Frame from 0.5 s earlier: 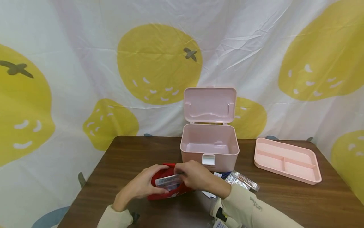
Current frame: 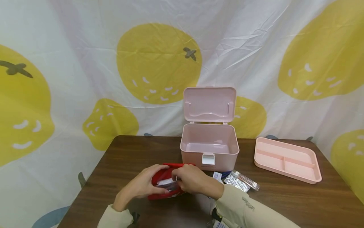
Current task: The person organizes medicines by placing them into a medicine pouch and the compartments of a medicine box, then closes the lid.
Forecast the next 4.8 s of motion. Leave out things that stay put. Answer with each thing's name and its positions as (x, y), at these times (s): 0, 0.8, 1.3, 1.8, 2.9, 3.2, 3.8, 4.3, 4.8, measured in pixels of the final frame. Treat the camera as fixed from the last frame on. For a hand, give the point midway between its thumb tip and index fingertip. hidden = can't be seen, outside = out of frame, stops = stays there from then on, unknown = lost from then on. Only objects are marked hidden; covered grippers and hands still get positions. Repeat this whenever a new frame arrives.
right hand: (179, 178) (179, 181) (179, 181) (183, 172) (211, 176) (214, 179) (210, 183) (210, 182) (211, 179)

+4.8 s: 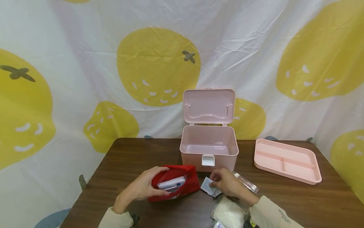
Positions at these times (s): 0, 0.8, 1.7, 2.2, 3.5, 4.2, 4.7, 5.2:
small square wipe packet: (209, 186) (213, 178) (208, 170) (199, 164) (174, 179) (175, 181) (175, 180) hidden
right hand: (211, 180) (214, 172) (210, 165) (203, 160) (177, 173) (179, 174) (179, 173) (183, 170)

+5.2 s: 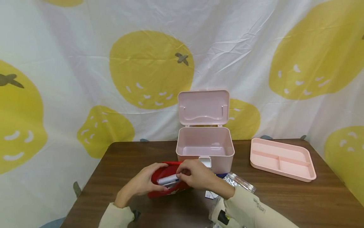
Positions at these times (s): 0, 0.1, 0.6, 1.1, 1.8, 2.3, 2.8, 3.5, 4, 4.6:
small square wipe packet: (215, 188) (215, 188) (215, 188) (215, 188) (215, 189) (215, 191) (217, 193) (216, 193) (215, 190) (206, 184)
wrapped adhesive bandage strip: (209, 194) (209, 194) (209, 194) (209, 194) (209, 194) (204, 185) (200, 188) stops
right hand: (180, 172) (183, 172) (204, 171) (211, 177) (212, 178) (214, 180) (214, 181) (214, 184) (214, 180) (207, 176)

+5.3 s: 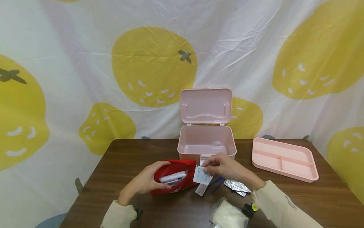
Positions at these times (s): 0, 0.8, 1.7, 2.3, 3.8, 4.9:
small square wipe packet: (202, 175) (189, 167) (175, 173) (173, 180) hidden hidden
right hand: (204, 168) (192, 160) (178, 166) (177, 174) stops

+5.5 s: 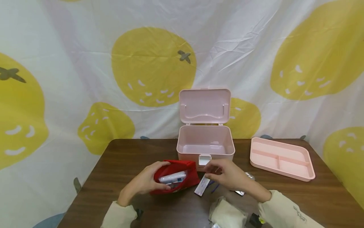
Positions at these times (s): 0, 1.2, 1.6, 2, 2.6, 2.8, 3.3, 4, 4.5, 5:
wrapped adhesive bandage strip: (203, 185) (203, 184) (201, 189) (199, 192) (197, 191) (198, 189) (203, 185) (209, 177) (207, 173) (200, 170)
right hand: (205, 172) (209, 174) (208, 174) (204, 181) (204, 181) (206, 181) (210, 178) (214, 168) (214, 166) (208, 165)

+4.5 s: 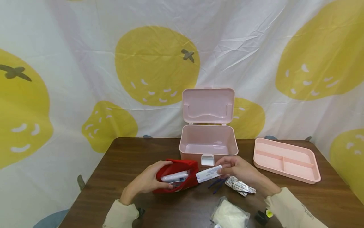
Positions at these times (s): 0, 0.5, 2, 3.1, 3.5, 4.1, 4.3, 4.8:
red zip pouch: (177, 176) (177, 176) (176, 177) (173, 177) (171, 176) (170, 176) (170, 176) (176, 176)
wrapped adhesive bandage strip: (209, 174) (203, 171) (178, 172) (174, 178) hidden hidden hidden hidden
right hand: (217, 167) (211, 165) (188, 166) (180, 170) (179, 176) (181, 177) (181, 176) (189, 173)

